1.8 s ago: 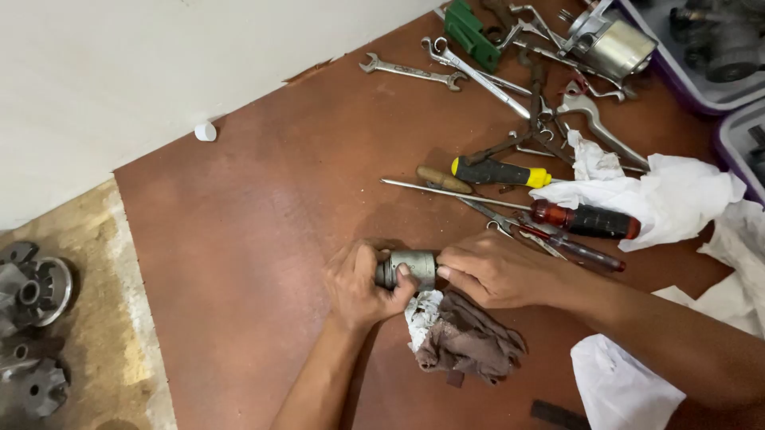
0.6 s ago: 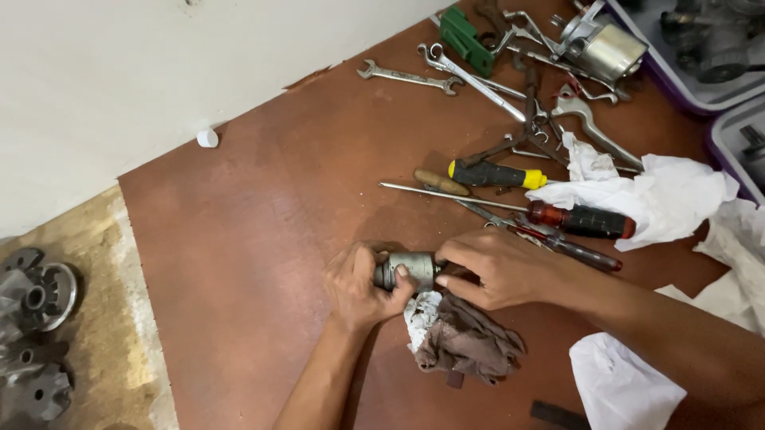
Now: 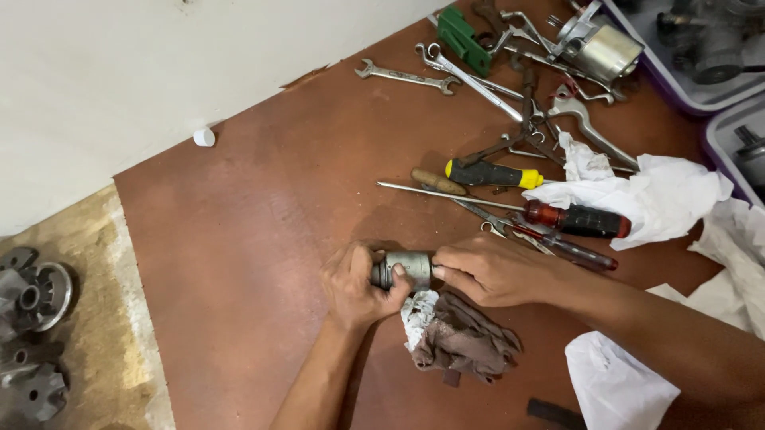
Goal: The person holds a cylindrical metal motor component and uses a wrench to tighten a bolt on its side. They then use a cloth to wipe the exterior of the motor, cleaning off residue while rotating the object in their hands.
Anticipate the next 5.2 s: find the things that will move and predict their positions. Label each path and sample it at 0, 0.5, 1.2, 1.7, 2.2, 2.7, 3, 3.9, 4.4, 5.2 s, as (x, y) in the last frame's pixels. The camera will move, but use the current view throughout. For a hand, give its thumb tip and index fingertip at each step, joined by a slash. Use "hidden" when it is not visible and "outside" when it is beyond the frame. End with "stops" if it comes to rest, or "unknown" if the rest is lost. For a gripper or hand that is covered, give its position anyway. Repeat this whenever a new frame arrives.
silver cylindrical starter motor: (402, 270) (402, 270) (403, 269) (403, 270) (403, 272) (382, 255) (384, 248) (383, 237) (352, 228) (353, 232)
left hand: (400, 264)/(383, 262) (399, 260)/(384, 259) (400, 261)/(384, 258) (400, 262)/(384, 259) (401, 265)/(385, 262) (366, 242)/(361, 244) (363, 233)/(359, 239) (359, 221)/(358, 232) (309, 207)/(361, 200) (320, 206)/(380, 227)
right hand: (444, 272)/(439, 275) (443, 268)/(444, 278) (443, 269)/(433, 267) (446, 269)/(431, 259) (443, 274)/(429, 263) (441, 258)/(428, 238) (427, 260)/(421, 252) (419, 252)/(422, 247) (377, 214)/(375, 207) (365, 197)/(361, 183)

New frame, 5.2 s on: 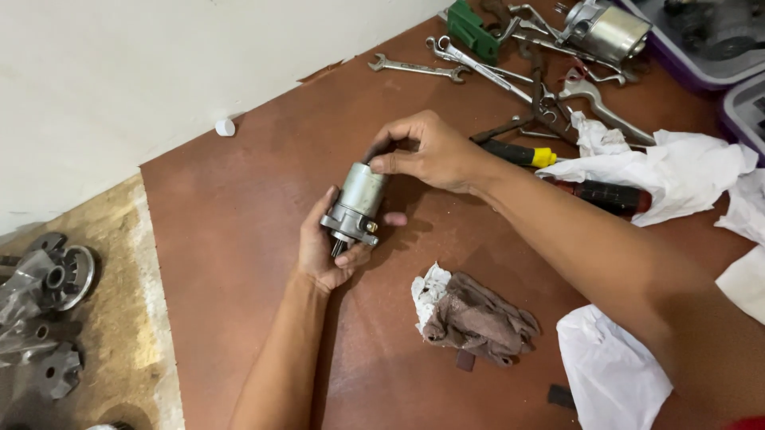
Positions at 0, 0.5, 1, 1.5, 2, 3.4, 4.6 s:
silver cylindrical starter motor: (357, 205) (390, 228) (422, 257) (421, 264) (420, 268) (430, 272) (437, 281)
left hand: (327, 178)/(383, 202) (297, 196)/(405, 233) (390, 230)/(423, 257) (403, 250)/(431, 237) (407, 260)/(428, 228) (406, 262)/(447, 246) (411, 270)/(444, 255)
right hand: (369, 168)/(366, 156) (412, 194)/(408, 183) (467, 235)/(456, 218) (470, 239)/(459, 237) (466, 261)/(460, 245) (476, 256)/(468, 244) (486, 251)/(481, 251)

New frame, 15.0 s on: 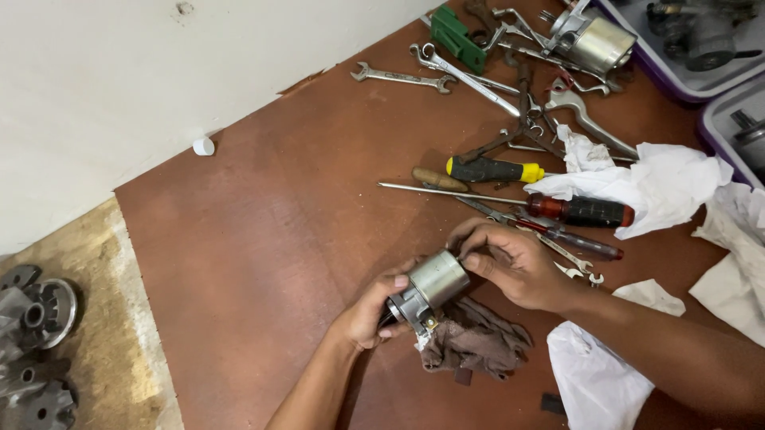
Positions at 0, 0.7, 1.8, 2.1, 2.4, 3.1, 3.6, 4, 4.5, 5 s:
silver cylindrical starter motor: (430, 287) (429, 287) (408, 287) (407, 283) (399, 280) (398, 281) (398, 278) (410, 291) (399, 279) (383, 277)
left hand: (406, 277)/(428, 255) (405, 276)/(425, 255) (349, 240)/(423, 279) (355, 243)/(425, 277) (350, 240)/(422, 268) (364, 248)/(383, 220) (360, 254)/(385, 224) (384, 261)/(418, 236) (369, 251)/(396, 222) (352, 250)/(373, 222)
right hand: (464, 260)/(461, 262) (463, 263)/(459, 260) (429, 245)/(432, 245) (427, 241)/(428, 242) (436, 260)/(425, 244) (395, 332)/(413, 255) (429, 288)/(423, 245) (439, 271)/(429, 266) (492, 230)/(485, 221) (566, 221)/(562, 209)

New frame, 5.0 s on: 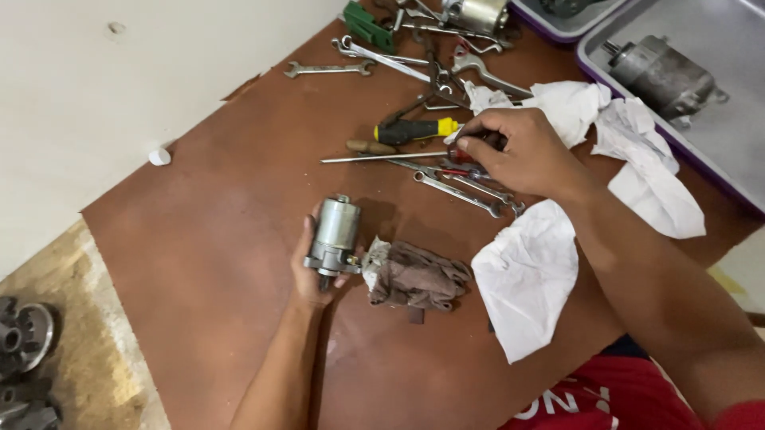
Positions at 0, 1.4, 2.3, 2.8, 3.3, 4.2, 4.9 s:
silver cylindrical starter motor: (333, 239) (381, 249) (365, 232) (370, 233) (360, 229) stops
small silver combination wrench: (458, 193) (426, 176) (382, 168) (392, 160) (396, 162) (376, 156) (338, 156)
left hand: (298, 211)/(320, 194) (380, 247)/(382, 213) (374, 228)/(366, 230) (366, 224)/(359, 219) (351, 209)/(346, 215) (347, 206)/(343, 216) (347, 202)/(341, 216)
right hand: (466, 147)/(461, 138) (442, 183)/(427, 164) (397, 192)/(385, 182) (404, 181)/(393, 176) (407, 182)/(397, 176) (393, 180)/(378, 166) (366, 169)/(350, 175)

